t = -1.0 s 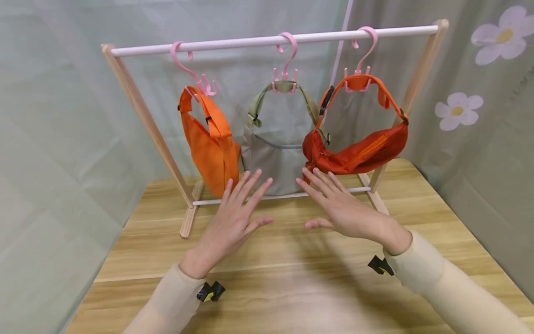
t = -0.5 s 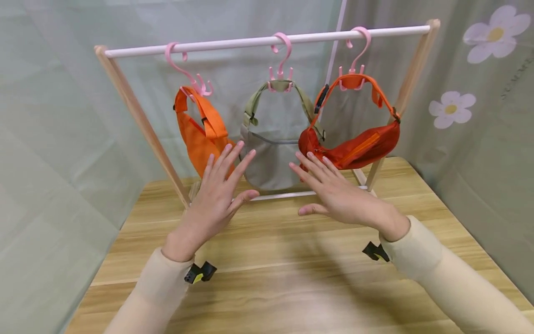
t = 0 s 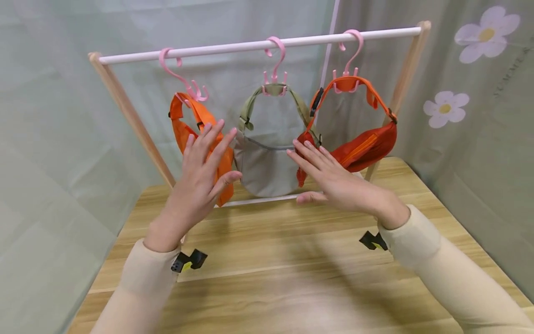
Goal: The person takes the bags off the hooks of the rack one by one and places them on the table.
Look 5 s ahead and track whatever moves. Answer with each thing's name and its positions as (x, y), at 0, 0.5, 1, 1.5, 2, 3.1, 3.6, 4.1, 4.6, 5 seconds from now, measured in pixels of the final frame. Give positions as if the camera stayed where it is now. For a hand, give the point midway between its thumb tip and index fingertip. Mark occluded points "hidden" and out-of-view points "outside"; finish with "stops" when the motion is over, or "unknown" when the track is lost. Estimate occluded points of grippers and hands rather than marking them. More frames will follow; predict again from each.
bright orange shoulder bag: (212, 160) (212, 160) (212, 160) (212, 160) (212, 160) (212, 160) (212, 160) (212, 160) (187, 169) (172, 164)
left hand: (228, 153) (209, 118) (195, 93) (172, 66) (170, 61) (169, 59) (172, 57) stops
right hand: (283, 177) (279, 171) (270, 164) (264, 152) (249, 143) (230, 136) (203, 122) (196, 109) (194, 98) (179, 80)

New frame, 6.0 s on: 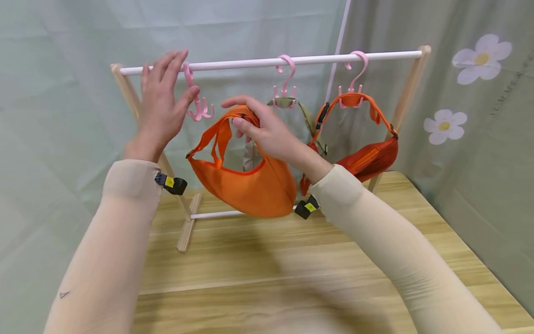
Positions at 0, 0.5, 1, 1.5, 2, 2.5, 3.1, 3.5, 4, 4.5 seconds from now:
bright orange shoulder bag: (248, 187) (255, 187) (265, 192) (248, 188) (241, 186) (239, 184) (225, 204) (212, 212) (200, 229) (193, 232)
left hand: (183, 69) (197, 113) (199, 157) (187, 137) (197, 115) (197, 114) (162, 148) (146, 162) (137, 181) (133, 185)
right hand: (217, 112) (230, 111) (243, 109) (271, 128) (278, 152) (282, 167) (273, 175) (261, 189) (250, 206) (236, 214)

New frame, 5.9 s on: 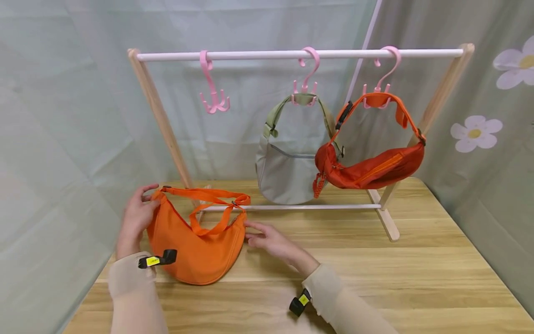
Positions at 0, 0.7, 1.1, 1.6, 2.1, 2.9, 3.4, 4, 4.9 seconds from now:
left hand: (148, 192) (147, 203) (148, 209) (141, 193) (139, 177) (171, 171) (202, 174) (229, 168) (245, 139)
right hand: (236, 233) (233, 234) (232, 240) (238, 226) (268, 203) (300, 188) (313, 183) (321, 174) (340, 108)

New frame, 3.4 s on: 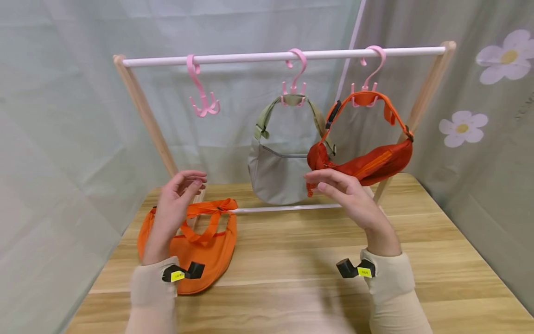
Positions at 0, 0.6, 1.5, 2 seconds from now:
left hand: (194, 178) (221, 171) (236, 141) (246, 127)
right hand: (305, 182) (312, 173) (327, 107) (318, 78)

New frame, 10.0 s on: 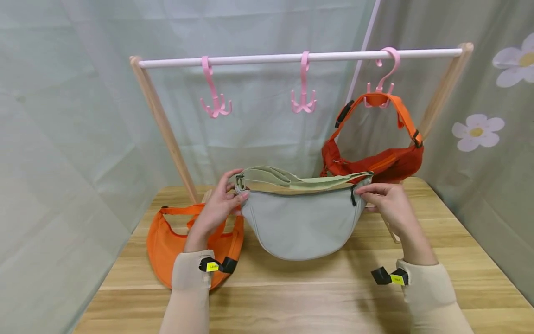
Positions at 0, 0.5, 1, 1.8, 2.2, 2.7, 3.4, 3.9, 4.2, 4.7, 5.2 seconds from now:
gray bag with green strap: (302, 221) (305, 231) (307, 239) (306, 243) stops
left hand: (236, 181) (242, 191) (248, 198) (251, 204) (249, 208) (252, 209) (267, 206) (266, 195) (264, 189) (263, 183) (269, 181)
right hand: (350, 194) (353, 205) (351, 213) (346, 215) (343, 218) (341, 220) (331, 229) (337, 223) (351, 214) (368, 199) (398, 182)

